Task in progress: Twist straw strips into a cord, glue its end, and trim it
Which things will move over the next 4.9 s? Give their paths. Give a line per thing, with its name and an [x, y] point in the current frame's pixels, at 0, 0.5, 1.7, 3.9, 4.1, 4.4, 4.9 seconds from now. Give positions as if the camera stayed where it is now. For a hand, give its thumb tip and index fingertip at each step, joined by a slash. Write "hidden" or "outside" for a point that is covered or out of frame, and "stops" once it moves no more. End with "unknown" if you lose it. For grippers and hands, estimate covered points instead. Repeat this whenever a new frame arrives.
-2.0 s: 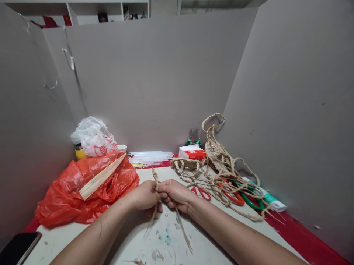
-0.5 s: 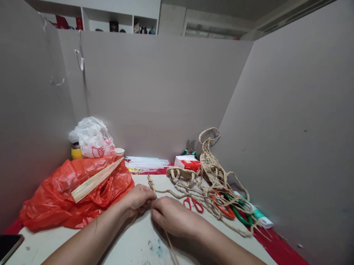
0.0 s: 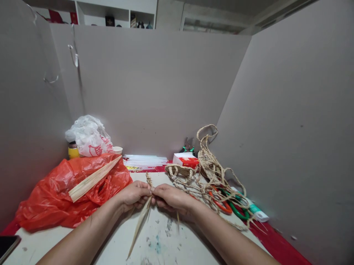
twisted straw cord: [150, 188] [150, 190] [150, 192] hidden [146, 192] stops
wide flat straw husk: [94, 180] [94, 180] [94, 180] [156, 233] [158, 247] [159, 238] [163, 214]
right hand: [149, 188]/[155, 202] [151, 194]/[155, 201] [152, 200]/[154, 209] [134, 202]/[143, 203] [145, 218]/[155, 219] [145, 211]/[152, 213] unknown

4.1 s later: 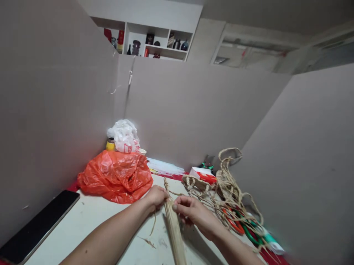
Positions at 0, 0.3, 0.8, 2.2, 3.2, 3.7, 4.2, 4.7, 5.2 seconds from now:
wide flat straw husk: [175, 232] [176, 227] [180, 211] [189, 238] [169, 220] [123, 170] [101, 177] stops
thin straw strip: hidden hidden hidden hidden hidden [138, 186] [202, 213] [197, 224] [201, 217]
left hand: [172, 192]/[171, 197] [170, 195]/[171, 198] [170, 200]/[169, 200] [175, 191]/[172, 196] [172, 193]/[170, 195] unknown

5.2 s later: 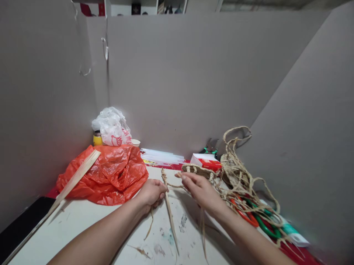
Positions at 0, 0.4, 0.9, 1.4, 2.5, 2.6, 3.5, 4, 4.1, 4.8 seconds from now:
thin straw strip: [202, 217] [202, 232] [203, 240] [206, 244] [185, 235] [183, 234] hidden hidden hidden hidden
right hand: [180, 176]/[176, 180] [173, 189]/[173, 191] [172, 189]/[173, 191] [175, 189]/[174, 193] [171, 195]/[170, 198] [170, 195]/[169, 199] [164, 185]/[168, 197] [167, 190]/[171, 196] [167, 190]/[172, 196] [168, 193]/[175, 198]

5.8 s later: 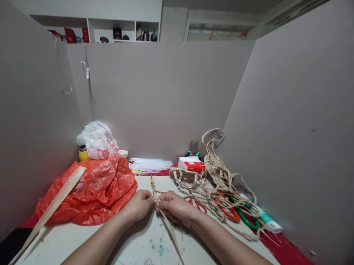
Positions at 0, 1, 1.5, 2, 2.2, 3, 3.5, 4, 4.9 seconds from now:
left hand: [157, 201]/[153, 205] [159, 200]/[155, 205] [159, 198]/[154, 202] [158, 204]/[159, 210] [159, 209]/[161, 213] [155, 200]/[156, 210] [160, 204]/[157, 210] [161, 203]/[156, 208] [156, 205]/[153, 213]
right hand: [157, 205]/[159, 211] [156, 214]/[160, 227] [157, 195]/[157, 203] [157, 201]/[160, 210] [157, 203]/[162, 210] [159, 206]/[159, 211] [165, 205]/[168, 213] [161, 216]/[169, 228] [157, 203]/[160, 211]

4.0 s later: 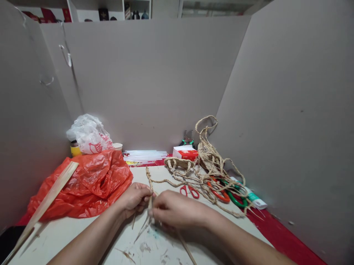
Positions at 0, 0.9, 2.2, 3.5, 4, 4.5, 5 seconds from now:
left hand: [155, 192]/[150, 197] [150, 194]/[147, 202] [154, 193]/[151, 200] [152, 197]/[149, 204] [157, 217]/[154, 227] [153, 192]/[150, 199] [156, 198]/[150, 202]
right hand: [154, 204]/[162, 214] [151, 192]/[154, 199] [158, 198]/[163, 201] [152, 194]/[156, 202] [151, 198]/[155, 200] [156, 197]/[156, 202] [159, 201]/[160, 206]

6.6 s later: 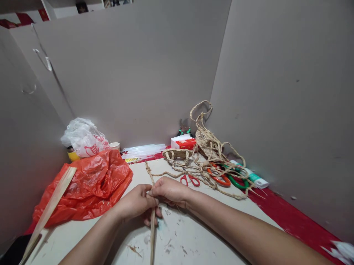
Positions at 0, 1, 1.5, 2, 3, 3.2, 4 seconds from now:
twisted straw cord: [152, 181] [151, 184] [150, 182] [151, 182] [147, 190] [148, 187] [147, 193]
left hand: [160, 203]/[161, 197] [144, 190]/[147, 188] [151, 191]/[150, 198] [155, 191]/[154, 195] [155, 201]/[157, 197] [153, 202]/[157, 196] [148, 205]/[148, 210]
right hand: [152, 194]/[158, 198] [156, 198]/[156, 203] [157, 197]/[159, 200] [158, 193]/[162, 197] [151, 189]/[153, 195] [148, 189]/[152, 198] [151, 197]/[155, 206]

